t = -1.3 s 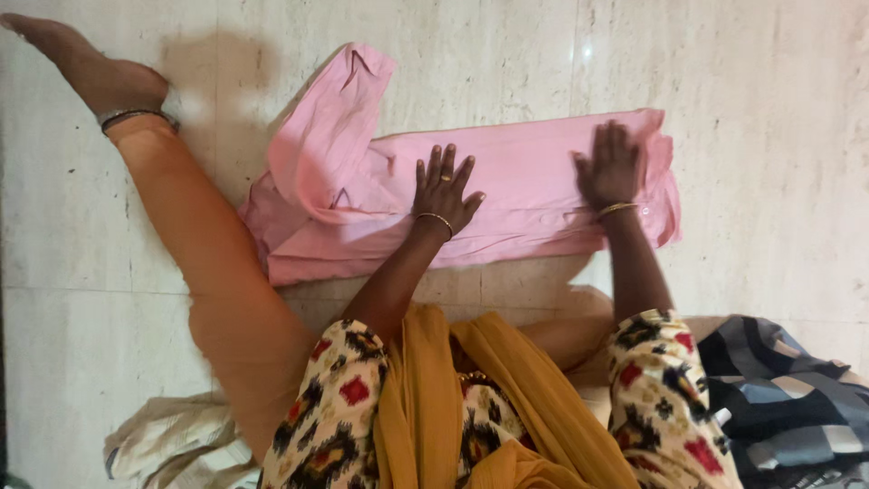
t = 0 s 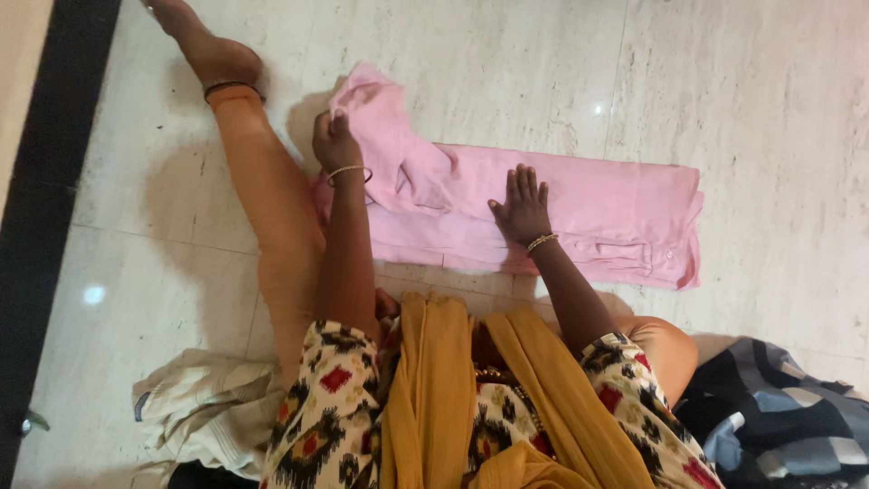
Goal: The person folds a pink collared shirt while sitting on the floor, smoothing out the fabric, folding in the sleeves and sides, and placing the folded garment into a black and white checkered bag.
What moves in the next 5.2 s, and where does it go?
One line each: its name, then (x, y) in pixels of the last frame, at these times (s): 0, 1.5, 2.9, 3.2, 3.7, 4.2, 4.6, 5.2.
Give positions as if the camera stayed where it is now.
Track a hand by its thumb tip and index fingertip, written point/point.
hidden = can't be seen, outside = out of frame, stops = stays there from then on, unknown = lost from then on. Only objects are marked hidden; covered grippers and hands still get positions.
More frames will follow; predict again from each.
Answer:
left hand: (340, 113)/(339, 119) (380, 126)/(382, 100) (353, 172)/(357, 166) (354, 147)/(352, 142) (346, 127)/(341, 121) (448, 215)/(449, 183) (437, 218)/(447, 205) (441, 229)/(440, 226)
right hand: (492, 203)/(514, 172) (600, 220)/(586, 185) (703, 272)/(706, 274) (707, 222)/(708, 214) (672, 203)/(686, 178) (696, 199)/(701, 190) (682, 210)/(698, 192) (678, 214)/(690, 199)

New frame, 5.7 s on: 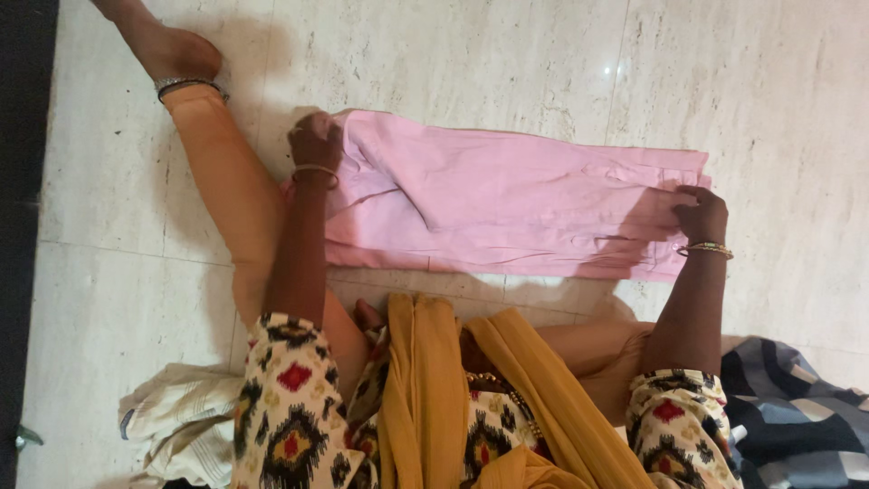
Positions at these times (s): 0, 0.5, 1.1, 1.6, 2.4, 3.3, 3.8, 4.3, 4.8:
pink collared shirt: (500, 200) (503, 200) (503, 198) (506, 202) (517, 215) (504, 200) (504, 200) (491, 193) (506, 195)
left hand: (349, 130)/(325, 114) (338, 128)/(340, 120) (335, 125)/(332, 118) (324, 118)/(326, 126) (343, 163)/(336, 153) (336, 134)/(339, 131) (342, 131)/(338, 130) (455, 220)/(455, 203) (451, 211)/(453, 206)
right hand: (676, 207)/(681, 188) (684, 203)/(706, 179) (681, 198)/(688, 187) (704, 206)/(702, 205) (831, 216)/(836, 207) (711, 199)/(705, 199) (697, 190)/(700, 189) (673, 190)/(683, 173) (683, 196)/(691, 178)

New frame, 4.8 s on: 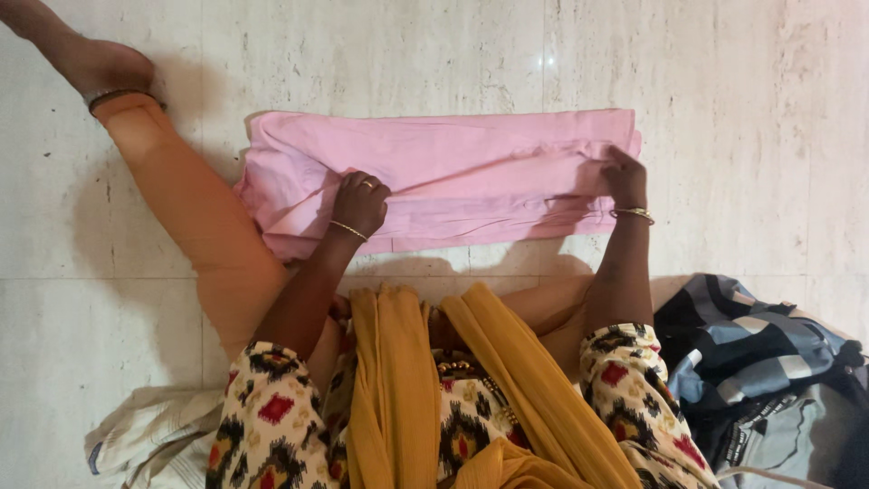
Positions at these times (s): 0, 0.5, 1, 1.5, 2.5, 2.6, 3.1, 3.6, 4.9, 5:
left hand: (384, 203)/(386, 197) (419, 208)/(418, 198) (434, 192)/(415, 156) (372, 173)/(331, 142) (348, 175)/(307, 143) (341, 172)/(299, 143) (289, 159)/(236, 148) (261, 127)/(246, 100) (473, 217)/(468, 176) (472, 218)/(468, 176)
right hand: (606, 161)/(611, 143) (512, 153)/(545, 120) (467, 172)/(484, 136) (537, 149)/(568, 119) (541, 151)/(570, 122) (542, 151)/(571, 121) (544, 152)/(572, 122) (546, 149)/(576, 119) (596, 161)/(612, 164) (596, 157)/(619, 151)

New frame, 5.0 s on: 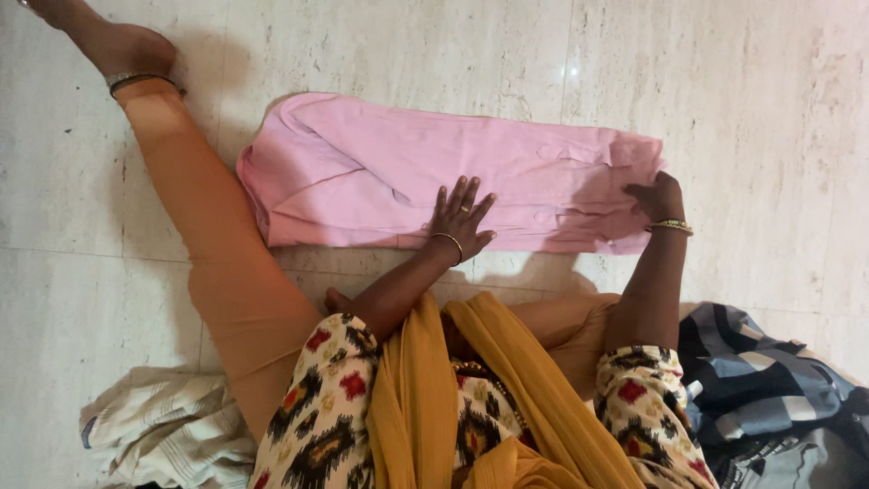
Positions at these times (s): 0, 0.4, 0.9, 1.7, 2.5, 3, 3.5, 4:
pink collared shirt: (454, 179) (408, 173) (407, 171) (413, 167) (434, 167) (404, 179) (422, 177) (436, 160)
left hand: (492, 235)/(492, 193) (466, 211)/(463, 185) (507, 206)/(492, 171) (484, 221)/(480, 204) (497, 180)/(505, 181) (429, 177)/(418, 162) (432, 207)/(415, 182) (446, 219)/(445, 188)
right hand: (621, 185)/(644, 181) (615, 170)/(614, 159) (533, 196)/(557, 158) (533, 230)/(536, 221) (574, 194)/(578, 183) (479, 187)/(485, 162) (451, 216)/(466, 183) (433, 228)/(442, 192)

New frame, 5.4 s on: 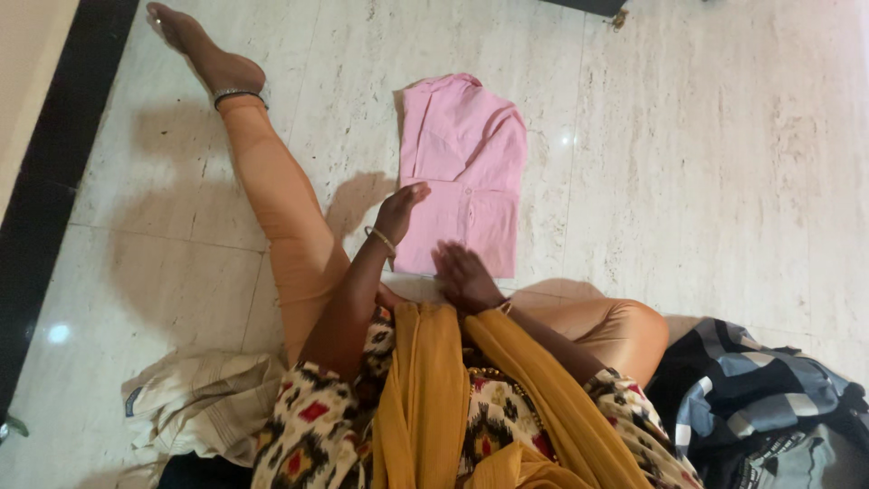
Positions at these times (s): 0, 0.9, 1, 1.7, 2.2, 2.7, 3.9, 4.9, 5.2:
pink collared shirt: (459, 178) (475, 216) (474, 228) (469, 204) (471, 202) (466, 204) (471, 220) (487, 238) (489, 242)
left hand: (415, 192)/(425, 189) (439, 205)/(451, 207) (437, 200)/(454, 210) (429, 198)/(421, 197) (452, 215)/(449, 181) (450, 208)/(446, 183) (488, 201)/(471, 167) (481, 280)/(472, 235) (512, 296)/(501, 250)
right hand: (449, 278)/(451, 248) (475, 289)/(468, 288) (485, 289)/(480, 287) (506, 172)/(514, 152) (437, 213)/(446, 179) (446, 203)/(467, 170) (477, 234)/(492, 203) (521, 255)/(546, 245) (518, 261)/(521, 264)

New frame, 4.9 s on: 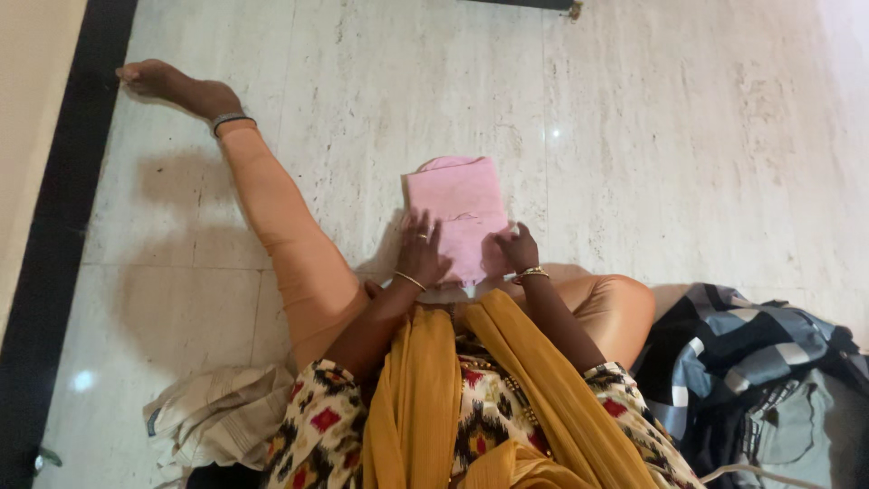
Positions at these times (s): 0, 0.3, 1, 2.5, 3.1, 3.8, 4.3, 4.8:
pink collared shirt: (455, 223) (456, 227) (452, 212) (692, 399) (708, 476) (724, 454) (730, 458) (734, 449)
black and white checkered bag: (750, 387) (750, 387) (750, 387) (750, 387) (636, 436) (635, 427) (652, 427) (670, 434)
left hand: (452, 263)/(438, 221) (482, 274)/(467, 231) (424, 249)/(441, 244) (662, 366)/(661, 362) (682, 410)/(691, 399) (717, 371)/(710, 358) (790, 415)/(818, 384) (652, 429)/(653, 405)
right hand: (490, 235)/(514, 223) (487, 241)/(491, 244) (427, 265)/(424, 239) (727, 445)/(731, 435) outside/(677, 474) (676, 400)/(722, 390) (688, 388)/(725, 382) (691, 388)/(732, 380)

